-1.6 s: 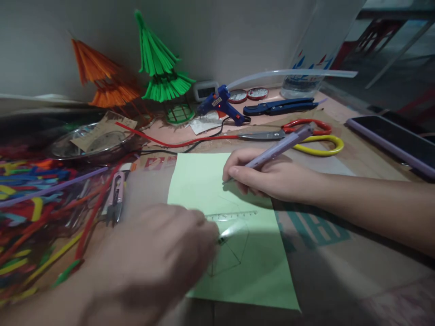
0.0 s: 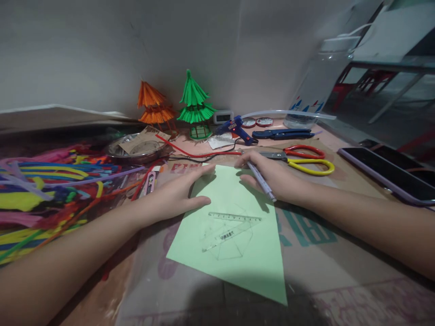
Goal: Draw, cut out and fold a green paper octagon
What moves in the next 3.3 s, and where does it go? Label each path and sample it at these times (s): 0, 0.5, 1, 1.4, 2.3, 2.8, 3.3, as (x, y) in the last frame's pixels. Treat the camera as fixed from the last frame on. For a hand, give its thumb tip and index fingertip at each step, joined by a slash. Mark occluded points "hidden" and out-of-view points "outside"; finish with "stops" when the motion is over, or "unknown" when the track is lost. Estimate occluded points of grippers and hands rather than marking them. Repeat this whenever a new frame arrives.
light green paper sheet: (230, 220) (231, 220) (242, 219) (245, 216) stops
purple mechanical pencil: (259, 179) (268, 176) (271, 176) (273, 177) (278, 190) (277, 195) (275, 197)
clear triangular ruler: (226, 226) (226, 226) (229, 233) (230, 227) (236, 219) (238, 215) (239, 212)
left hand: (210, 199)/(214, 167) (210, 194)/(214, 169) (224, 235)/(223, 218) (226, 225)/(225, 216) (222, 232)/(236, 219) (219, 230)/(236, 219) (226, 228)/(237, 221)
right hand: (243, 178)/(240, 167) (248, 180)/(246, 171) (252, 175)/(254, 165) (258, 176)/(255, 165) (246, 184)/(245, 183) (245, 187)/(241, 185) (244, 188)/(239, 186)

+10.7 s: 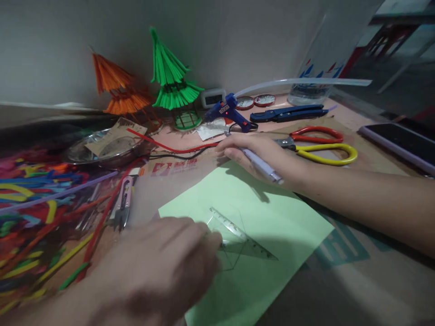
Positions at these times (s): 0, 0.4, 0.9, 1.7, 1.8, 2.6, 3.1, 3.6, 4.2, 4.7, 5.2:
light green paper sheet: (245, 231) (241, 229) (240, 229) (242, 239) (247, 255) (255, 256) stops
purple mechanical pencil: (258, 163) (239, 164) (239, 167) (241, 185) (245, 188) (250, 190) (251, 189) (257, 181) (254, 188) stops
clear triangular ruler: (231, 238) (220, 254) (220, 254) (220, 254) (220, 254) (229, 269) (232, 226) (239, 221) (238, 217) stops
left hand: (208, 255)/(214, 246) (192, 216)/(187, 190) (194, 217)/(188, 200) (189, 201)/(209, 185) (192, 200)/(213, 194) (223, 269)/(224, 249) (203, 234)/(223, 228) (218, 242)/(234, 227) (212, 250)/(238, 223) (207, 245)/(237, 224) (205, 247)/(235, 223)
right hand: (223, 150)/(218, 155) (224, 169)/(221, 158) (224, 175)/(217, 161) (223, 190)/(223, 182) (225, 191)/(225, 185) (237, 187)/(239, 184) (234, 184)/(240, 181) (238, 173)/(238, 171) (233, 181)/(231, 176) stops

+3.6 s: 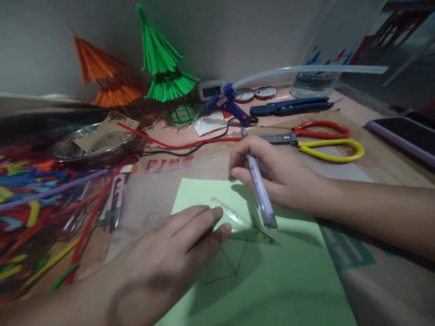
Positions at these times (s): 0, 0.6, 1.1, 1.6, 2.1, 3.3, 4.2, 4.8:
purple mechanical pencil: (257, 180) (253, 188) (252, 187) (254, 187) (254, 187) (252, 187) (250, 186) (268, 169)
left hand: (213, 246)/(231, 229) (207, 254)/(236, 225) (203, 248)/(234, 226) (200, 250)/(232, 225) (203, 252)/(232, 227) (203, 241)/(229, 224) (200, 243)/(230, 227) (200, 245)/(242, 226)
right hand: (236, 172)/(236, 169) (230, 180)/(228, 175) (231, 181)/(228, 176) (231, 179)/(227, 173) (230, 180)/(227, 175) (232, 180)/(226, 175) (232, 181)/(226, 176) (226, 191)/(232, 190)

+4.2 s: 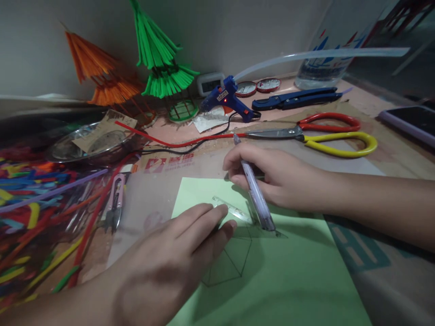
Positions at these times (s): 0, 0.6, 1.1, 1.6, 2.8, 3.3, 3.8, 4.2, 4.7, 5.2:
purple mechanical pencil: (254, 184) (274, 166) (270, 165) (274, 167) (277, 163) (272, 146) (261, 152) (273, 140) (380, 35) (355, 79)
clear triangular ruler: (240, 220) (240, 221) (240, 221) (240, 221) (242, 221) (239, 252) (226, 233) hidden hidden hidden
left hand: (202, 244)/(233, 227) (202, 246)/(245, 226) (210, 241)/(241, 224) (224, 234)/(241, 224) (201, 242)/(237, 229) (219, 266)/(219, 245) (223, 257)/(210, 223) (122, 146)/(120, 127) (133, 152)/(138, 147) (168, 170)/(175, 165)
right hand: (234, 179)/(228, 174) (228, 190)/(234, 189) (227, 190)/(235, 191) (235, 191)/(242, 195) (243, 196)/(258, 198) (232, 161)/(234, 167) (231, 161)/(232, 161) (241, 145)/(237, 146) unknown

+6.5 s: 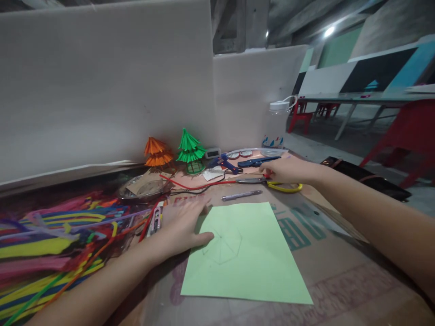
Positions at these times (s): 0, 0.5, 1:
light green paper sheet: (243, 244) (242, 248) (216, 213)
scissors with red and yellow handles: (267, 181) (267, 168) (267, 147)
left hand: (209, 234)/(209, 199) (213, 230)/(213, 208) (196, 195)/(193, 187)

